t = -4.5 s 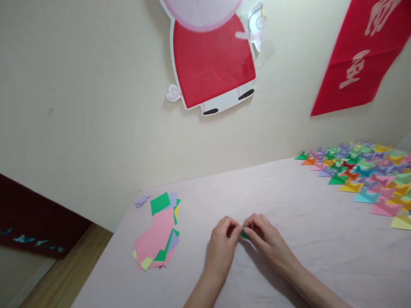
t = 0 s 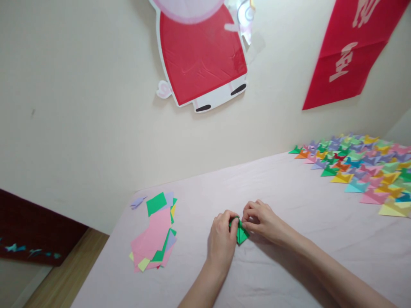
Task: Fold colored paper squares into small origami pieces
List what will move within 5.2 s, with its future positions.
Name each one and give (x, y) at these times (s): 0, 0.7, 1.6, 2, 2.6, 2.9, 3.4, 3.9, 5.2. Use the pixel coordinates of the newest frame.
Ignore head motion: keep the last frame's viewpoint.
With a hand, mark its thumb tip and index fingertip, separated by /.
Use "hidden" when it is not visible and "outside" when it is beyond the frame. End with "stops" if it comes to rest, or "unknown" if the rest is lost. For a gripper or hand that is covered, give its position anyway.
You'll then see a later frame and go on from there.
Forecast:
green folded origami paper: (241, 233) (241, 233) (240, 217) (241, 221) (238, 220) (240, 220) (239, 221) (242, 221) (248, 230)
left hand: (235, 220)/(239, 223) (237, 220)/(240, 225) (246, 219)/(245, 215) (246, 220)/(246, 217) (240, 213)/(240, 218) (239, 211)/(241, 218) (233, 212)/(236, 214) (239, 243)/(243, 224) (239, 220)/(241, 215)
right hand: (243, 222)/(245, 227) (243, 221)/(242, 225) (243, 214)/(242, 215) (243, 215)/(240, 219) (241, 211)/(243, 215) (243, 208)/(247, 218) (242, 210)/(245, 218) (244, 214)/(244, 209) (245, 212)/(241, 216)

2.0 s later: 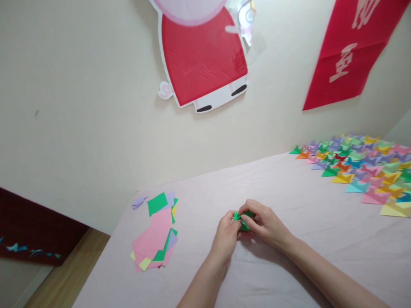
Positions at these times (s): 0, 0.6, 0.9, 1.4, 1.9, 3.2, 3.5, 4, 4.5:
green folded origami paper: (242, 221) (239, 220) (241, 220) (240, 221) (243, 221) (249, 230) stops
left hand: (247, 219)/(247, 217) (241, 212)/(241, 218) (240, 211)/(242, 218) (234, 212)/(237, 214) (240, 243)/(244, 224) (240, 220)/(242, 215) (237, 232)/(248, 228) (238, 239)/(249, 233) (245, 234)/(251, 235)
right hand: (244, 215)/(241, 219) (242, 211)/(244, 215) (244, 208)/(248, 218) (242, 210)/(246, 218) (245, 214)/(245, 210) (246, 212)/(242, 216) (244, 215)/(241, 218) (251, 236)/(249, 241) (254, 234)/(250, 239)

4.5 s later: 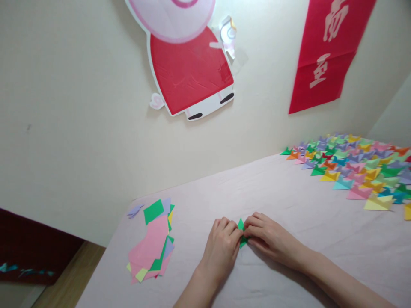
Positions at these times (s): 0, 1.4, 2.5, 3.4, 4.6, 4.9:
left hand: (240, 237)/(245, 237) (238, 224)/(241, 231) (238, 218)/(240, 230) (236, 231)/(244, 227) (239, 228)/(244, 227) (235, 224)/(234, 216)
right hand: (248, 236)/(244, 242) (246, 224)/(244, 227) (243, 224)/(244, 225) (243, 225)/(244, 226) (251, 242)/(244, 228) (243, 223)/(243, 224)

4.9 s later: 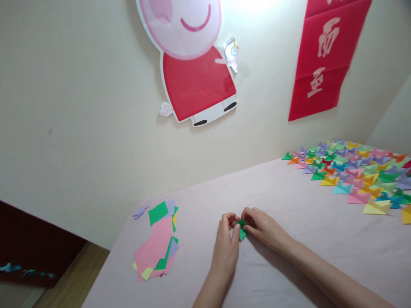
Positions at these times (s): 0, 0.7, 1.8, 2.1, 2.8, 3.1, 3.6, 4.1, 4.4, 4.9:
left hand: (238, 225)/(237, 218) (247, 230)/(246, 217) (240, 221)/(241, 222) (240, 221)/(243, 223) (240, 258)/(243, 232) (254, 255)/(243, 231) (261, 258)/(244, 230) (261, 260)/(246, 231) (261, 261)/(245, 231) (259, 270)/(235, 236)
right hand: (246, 225)/(245, 225) (247, 224)/(240, 226) (242, 220)/(242, 223) (242, 219)/(244, 225) (240, 221)/(242, 227) (243, 220)/(244, 225) (245, 219)/(248, 225) (249, 217)/(248, 215) (246, 221)/(239, 210) (245, 221)/(237, 209)

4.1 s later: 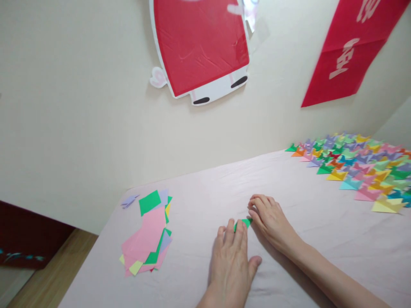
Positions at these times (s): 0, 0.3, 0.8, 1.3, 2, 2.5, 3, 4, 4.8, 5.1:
left hand: (262, 256)/(246, 225) (262, 258)/(245, 225) (259, 267)/(234, 230) (265, 260)/(245, 227) (243, 232)/(241, 223) (238, 225)/(243, 228) (239, 226)/(242, 229) (247, 221)/(247, 223) (251, 224)/(250, 231) (247, 222)/(247, 228)
right hand: (250, 211)/(249, 209) (246, 214)/(239, 202) (245, 215)/(237, 202) (251, 212)/(241, 201) (247, 225)/(246, 230) (248, 222)/(247, 226) (247, 222)/(248, 227) (247, 215)/(249, 217) (250, 218)/(250, 221) (248, 220)/(249, 222)

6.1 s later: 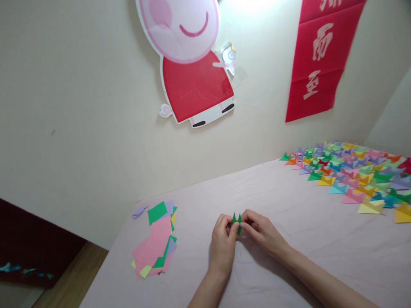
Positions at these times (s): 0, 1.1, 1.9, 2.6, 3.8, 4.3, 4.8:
green folded origami paper: (237, 224) (240, 223) (243, 223) (244, 223) (244, 218) (242, 218) (240, 217)
left hand: (237, 222)/(237, 229) (236, 220)/(236, 223) (241, 222)/(242, 227) (243, 223)/(245, 231) (244, 226)/(245, 234) (239, 216)/(242, 220) (237, 214)/(238, 217)
right hand: (239, 222)/(243, 229) (240, 223)/(247, 231) (240, 220)/(247, 227) (241, 218)/(246, 225) (242, 215)/(244, 219) (240, 208)/(242, 213) (239, 210)/(240, 212)

